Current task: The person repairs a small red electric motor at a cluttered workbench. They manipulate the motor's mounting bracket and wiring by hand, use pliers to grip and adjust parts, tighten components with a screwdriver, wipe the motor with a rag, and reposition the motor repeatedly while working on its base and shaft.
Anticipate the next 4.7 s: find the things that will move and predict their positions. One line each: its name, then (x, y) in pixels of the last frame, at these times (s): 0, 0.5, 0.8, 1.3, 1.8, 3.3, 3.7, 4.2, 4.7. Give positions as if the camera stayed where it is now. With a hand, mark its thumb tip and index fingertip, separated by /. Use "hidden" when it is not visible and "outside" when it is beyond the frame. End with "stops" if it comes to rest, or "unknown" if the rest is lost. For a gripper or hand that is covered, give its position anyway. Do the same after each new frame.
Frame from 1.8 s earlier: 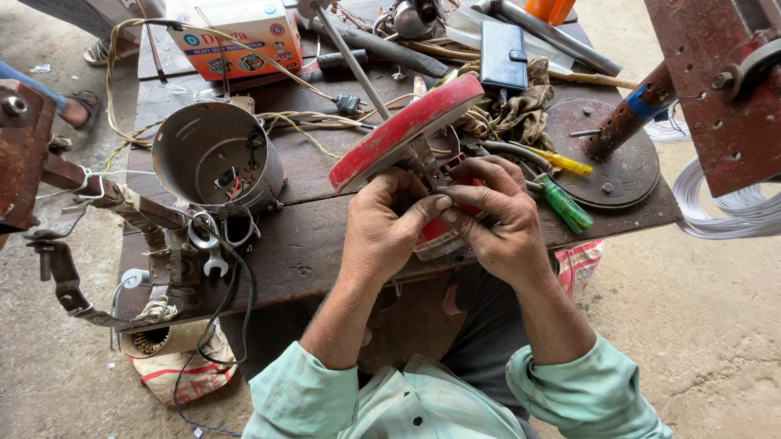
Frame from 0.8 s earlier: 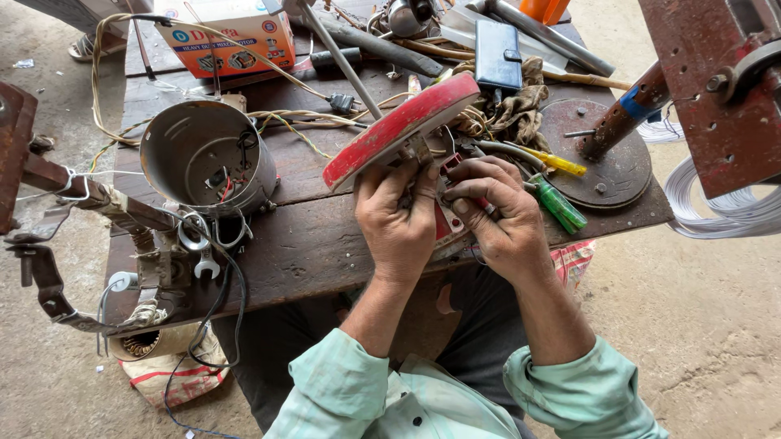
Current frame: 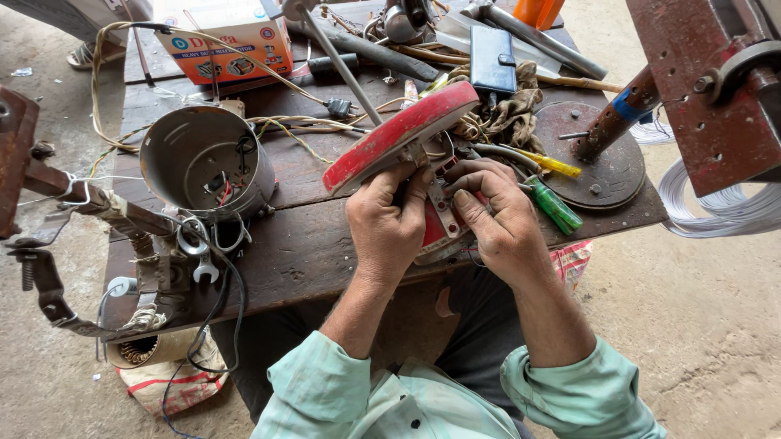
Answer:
right hand: (459, 198)/(451, 193) (461, 202)/(456, 197) (456, 202)/(452, 192) (451, 204)/(452, 193) (446, 204)/(448, 190) (437, 214)/(462, 207) (436, 216)/(457, 198) (433, 210)/(456, 209) (438, 218)/(439, 195)

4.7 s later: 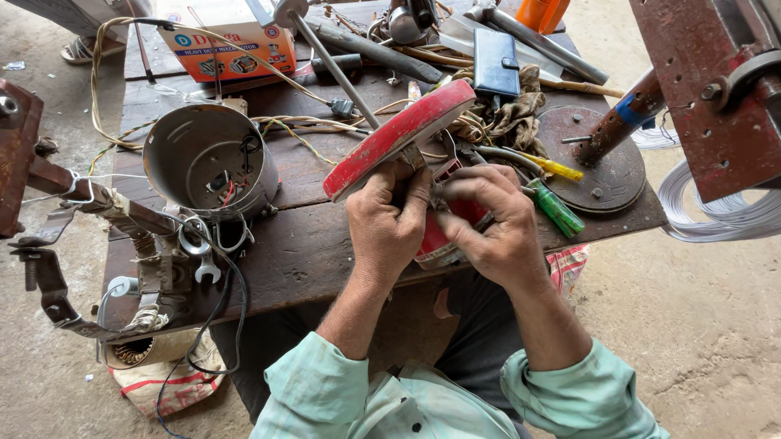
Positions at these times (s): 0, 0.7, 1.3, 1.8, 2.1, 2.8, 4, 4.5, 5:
red electric motor with disc and shaft: (419, 166) (416, 167) (419, 176) (411, 176) (406, 175) (381, 210) (413, 167) stops
small metal screw: (439, 204) (433, 207) (431, 219) (431, 219) (431, 219) hidden hidden hidden hidden
small metal screw: hidden hidden hidden hidden hidden hidden (381, 260) (432, 228) (482, 195)
left hand: (426, 172)/(417, 175) (421, 176)/(415, 178) (315, 215)/(301, 201) (289, 210)/(278, 215) (300, 218)/(288, 225) (381, 252)/(359, 236) (309, 225)/(373, 207) (378, 234)/(421, 183) (421, 183)/(408, 167)
right hand: (441, 220)/(442, 197) (432, 226)/(448, 200) (460, 276)/(461, 191) (498, 228)/(458, 153) (492, 232)/(442, 151) (451, 276)/(426, 194) (425, 259)/(430, 229) (427, 259)/(421, 243) (491, 202)/(493, 191)

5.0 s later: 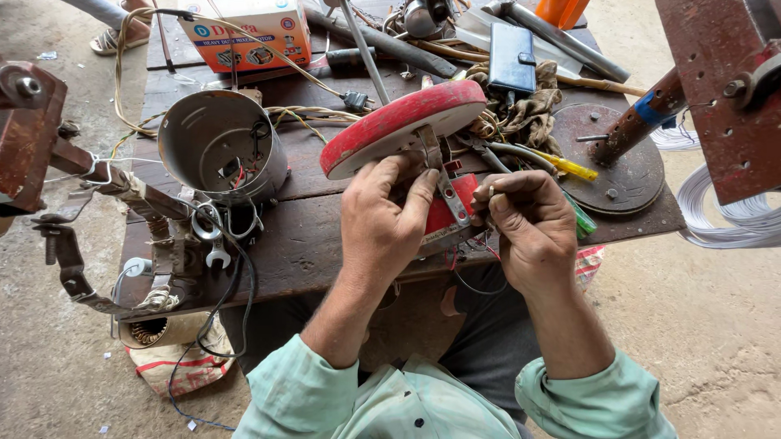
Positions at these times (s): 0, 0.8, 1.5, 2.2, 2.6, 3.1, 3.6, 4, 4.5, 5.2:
small metal screw: (492, 191) (471, 203) (450, 199) (443, 200) (440, 200) (442, 200) (437, 192) stops
right hand: (500, 199)/(503, 188) (481, 209)/(471, 199) (457, 210)/(459, 187) (456, 213)/(452, 195) (457, 214)/(448, 194) (452, 214)/(452, 193) (448, 205)/(448, 184) (440, 206)/(454, 195) (428, 205)/(456, 193) (437, 212)/(441, 194)

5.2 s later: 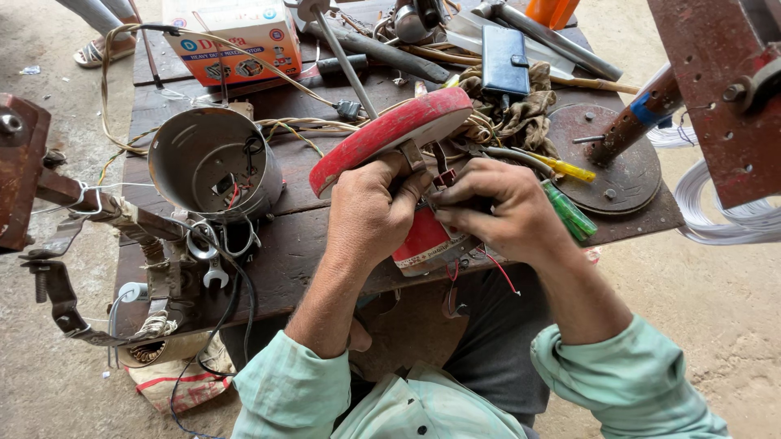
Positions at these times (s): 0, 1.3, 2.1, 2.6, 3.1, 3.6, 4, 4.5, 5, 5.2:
red electric motor with disc and shaft: (411, 172) (409, 171) (411, 169) (413, 172) (403, 175) (384, 191) (373, 204) (356, 211) (388, 191) (377, 208)
small metal screw: hidden hidden hidden hidden hidden (415, 270) (471, 208) (465, 209) (479, 201) (454, 209)
left hand: (427, 176)/(420, 168) (424, 172)/(419, 161) (407, 183)/(397, 176) (284, 225)/(263, 218) (289, 215)/(285, 211) (407, 265)/(413, 260) (461, 239)/(436, 184) (448, 266)/(429, 200) (459, 261)/(401, 217) (443, 304)/(381, 229)
right hand: (436, 221)/(440, 203) (430, 217)/(442, 202) (432, 205)/(452, 197) (448, 208)/(454, 193) (451, 206)/(451, 190) (421, 285)/(420, 257) (486, 209)/(475, 199) (473, 209)/(465, 205) (487, 208)/(483, 187) (459, 222)/(454, 198)

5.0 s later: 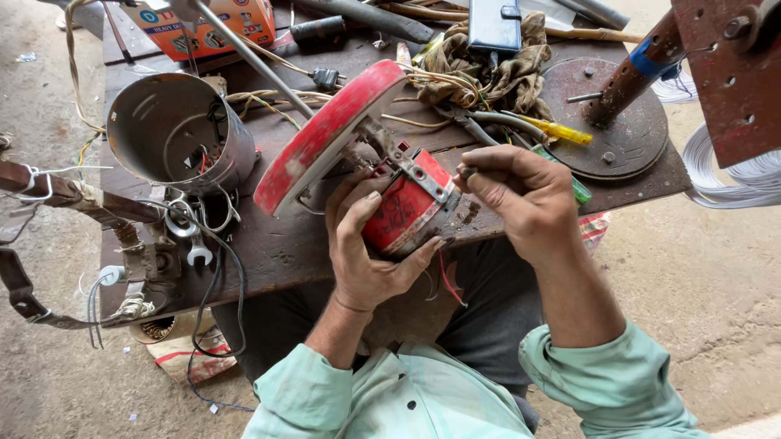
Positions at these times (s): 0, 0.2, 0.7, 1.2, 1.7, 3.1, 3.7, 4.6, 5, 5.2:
red electric motor with disc and shaft: (362, 165) (350, 184) (357, 187) (358, 188) (361, 184) (365, 182) (370, 178) stops
small metal screw: (465, 172) (436, 181) (432, 193) (423, 198) (436, 207) (432, 220) (432, 215) (431, 215) (421, 210) (418, 212)
left hand: (442, 236)/(375, 192) (422, 280)/(354, 206) (351, 211)/(338, 193) (364, 209)/(353, 192) (385, 167)/(373, 178) (384, 182)/(382, 190) (388, 179)/(386, 182) (399, 176)/(395, 173) (405, 173)/(400, 181) (405, 172)/(398, 178)
right hand: (473, 179)/(469, 157) (442, 195)/(436, 170) (434, 206)/(428, 183) (434, 207)/(424, 186) (448, 214)/(441, 191) (434, 231)/(431, 209) (439, 224)/(440, 205) (435, 224)/(438, 206) (430, 223)/(429, 200) (437, 223)/(425, 199)

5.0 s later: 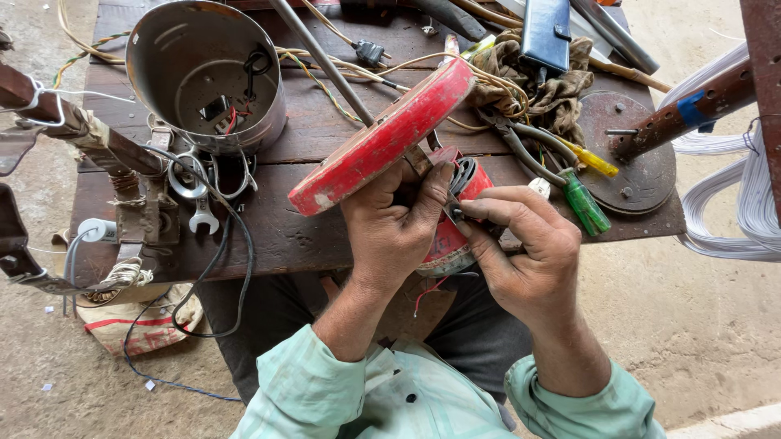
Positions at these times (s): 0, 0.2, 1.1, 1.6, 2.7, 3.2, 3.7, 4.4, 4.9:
red electric motor with disc and shaft: (414, 167) (414, 167) (415, 166) (416, 166) (412, 167) (406, 167) (399, 167) stops
small metal screw: (456, 212) (452, 213) (455, 214) (454, 213) (450, 210) (447, 212) (434, 203) (426, 196) (423, 192)
left hand: (448, 171)/(439, 178) (447, 170)/(438, 174) (451, 169)/(443, 164) (449, 172)/(441, 167) (445, 175)/(437, 171) (439, 168)/(432, 172) (427, 169)/(414, 187) (421, 167)/(410, 178) (408, 179)/(409, 183)
right hand: (461, 226)/(469, 204) (468, 227)/(464, 202) (462, 225)/(467, 204) (460, 228)/(469, 207) (438, 218)/(468, 205) (434, 234)/(461, 206) (429, 220)/(454, 205) (423, 210)/(451, 201) (423, 214)/(438, 189)

